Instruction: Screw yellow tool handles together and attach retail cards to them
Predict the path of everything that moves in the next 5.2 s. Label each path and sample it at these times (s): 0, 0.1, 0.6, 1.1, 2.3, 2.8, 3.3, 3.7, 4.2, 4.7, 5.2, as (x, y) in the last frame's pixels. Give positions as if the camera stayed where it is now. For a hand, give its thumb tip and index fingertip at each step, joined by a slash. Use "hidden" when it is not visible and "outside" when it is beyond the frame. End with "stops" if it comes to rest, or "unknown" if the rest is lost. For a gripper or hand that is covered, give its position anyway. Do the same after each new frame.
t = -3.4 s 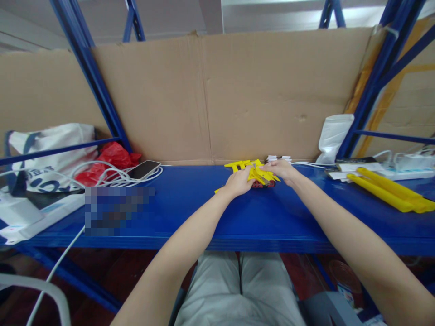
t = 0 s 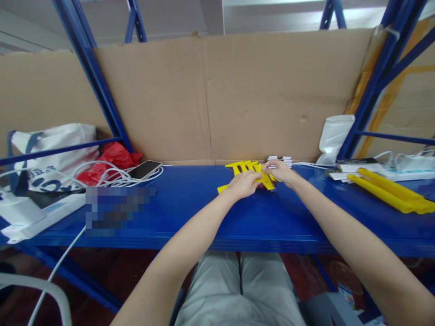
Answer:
left hand: (259, 182)/(261, 180) (259, 182)/(262, 180) (259, 182)/(261, 179) (253, 176)/(255, 168) (251, 184)/(254, 174) (251, 185)/(255, 174) (251, 173)/(256, 168) (253, 172)/(251, 171) stops
right hand: (263, 169)/(263, 171) (264, 169)/(263, 171) (263, 168)/(263, 165) (259, 172)/(261, 174) (297, 177)/(289, 172) (293, 176)/(290, 177) (281, 166)/(277, 168) (263, 164)/(262, 166) (259, 165)/(260, 167) (257, 164)/(260, 153) (258, 166)/(261, 156)

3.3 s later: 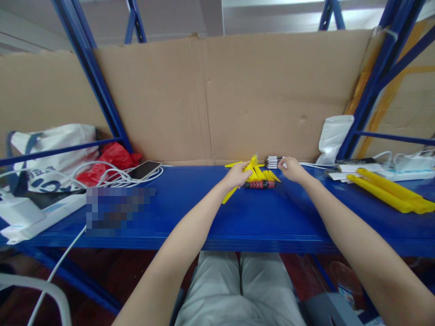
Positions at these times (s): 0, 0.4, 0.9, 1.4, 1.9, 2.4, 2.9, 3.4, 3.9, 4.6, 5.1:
red and black screwdriver: (258, 185) (258, 185) (258, 185) (258, 185) (258, 185) (258, 185) (258, 184) (258, 169) (279, 157) (280, 153) (282, 152)
left hand: (250, 174)/(256, 169) (253, 173)/(251, 172) (253, 172)/(252, 172) (252, 172)/(251, 171) (253, 172)/(252, 171) (253, 172)/(251, 170) (244, 170)/(242, 167) (244, 170)/(242, 167) (244, 173)/(244, 170) stops
right hand: (280, 166)/(277, 168) (263, 164)/(262, 167) (259, 165)/(260, 168) (257, 164)/(260, 153) (257, 166)/(260, 157) (256, 165)/(258, 160) (263, 186)/(271, 187) (264, 164)/(269, 167) (293, 138)/(295, 142) (297, 136)/(296, 139) (300, 135)/(299, 141)

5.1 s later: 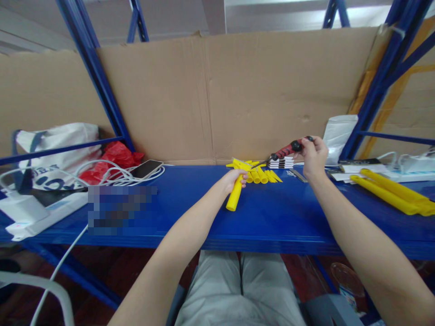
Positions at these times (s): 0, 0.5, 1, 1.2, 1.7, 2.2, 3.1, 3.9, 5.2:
yellow T-shaped scraper handle: (237, 185) (236, 184) (231, 179) stops
red and black screwdriver: (284, 152) (281, 152) (273, 152) (274, 153) (274, 151) (274, 152) (271, 149) (271, 148) (271, 152)
left hand: (249, 173)/(248, 170) (245, 171)/(245, 168) (238, 167)/(237, 164) stops
right hand: (303, 135)/(301, 141) (296, 137)/(298, 140) (290, 142)/(293, 148) (288, 142)/(294, 149) (293, 137)/(291, 147) (297, 136)/(290, 144) (292, 138)/(289, 145) stops

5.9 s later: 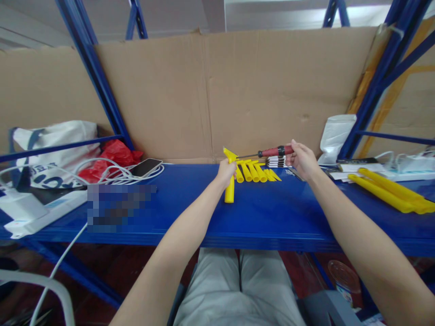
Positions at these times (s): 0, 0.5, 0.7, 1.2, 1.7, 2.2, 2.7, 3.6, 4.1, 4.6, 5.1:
yellow T-shaped scraper handle: (230, 177) (231, 177) (232, 177) (231, 176) (231, 175) (231, 175) (230, 176) (230, 179) (236, 176) (240, 175) (240, 175)
red and black screwdriver: (271, 152) (271, 150) (273, 152) (272, 148) (271, 151) (271, 151) (271, 151) (253, 180) stops
left hand: (236, 165)/(236, 162) (238, 165)/(236, 162) (238, 165)/(238, 162) (237, 163)/(237, 161) (236, 162)/(236, 161) (237, 161)/(236, 160) (237, 164)/(238, 162) (238, 170)/(240, 169) (239, 178)/(246, 168) stops
right hand: (291, 139)/(288, 146) (288, 141)/(292, 149) (291, 140)/(292, 146) (292, 139)/(295, 146) (288, 141)/(286, 147) (290, 139)/(289, 148) (286, 141)/(289, 148) (263, 178)/(269, 177) (259, 183)/(267, 185) (288, 169)/(286, 171) (291, 175)/(285, 172)

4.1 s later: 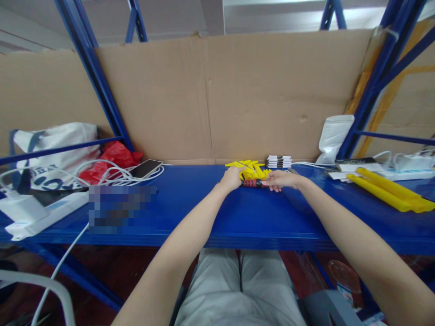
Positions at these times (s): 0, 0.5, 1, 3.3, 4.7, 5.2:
yellow T-shaped scraper handle: (235, 177) (239, 176) (240, 175) (243, 176) stops
left hand: (238, 179)/(246, 168) (240, 177)/(248, 168) (241, 178)/(249, 168) (246, 178)/(254, 169) (247, 177)/(255, 165) (245, 178)/(258, 163)
right hand: (259, 183)/(266, 185) (287, 170)/(285, 171) (290, 175)/(284, 172) unknown

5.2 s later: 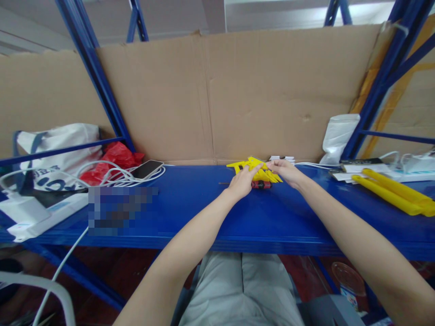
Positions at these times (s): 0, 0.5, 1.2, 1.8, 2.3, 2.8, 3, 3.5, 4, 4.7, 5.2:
yellow T-shaped scraper handle: (247, 174) (241, 179) (241, 179) (241, 180) (241, 180) (241, 180) (241, 180) (241, 180) (248, 181) (249, 185) (250, 185)
left hand: (247, 179)/(261, 164) (245, 179)/(245, 156) (247, 179)/(243, 157) (247, 179)/(245, 156) (247, 179)/(244, 156) (248, 179)/(243, 157) (247, 179)/(244, 157) (248, 180)/(244, 157) (256, 180)/(253, 162) (261, 185)/(261, 164) (260, 184)/(262, 163)
right hand: (263, 163)/(267, 168) (296, 173)/(294, 174) (295, 174)/(292, 175) (294, 174)/(293, 176) (293, 176)/(292, 176) (296, 176)/(295, 176) (296, 176)/(294, 177) (295, 176)/(293, 179) (282, 166)/(280, 169) (265, 166)/(267, 166) (265, 164)/(265, 166)

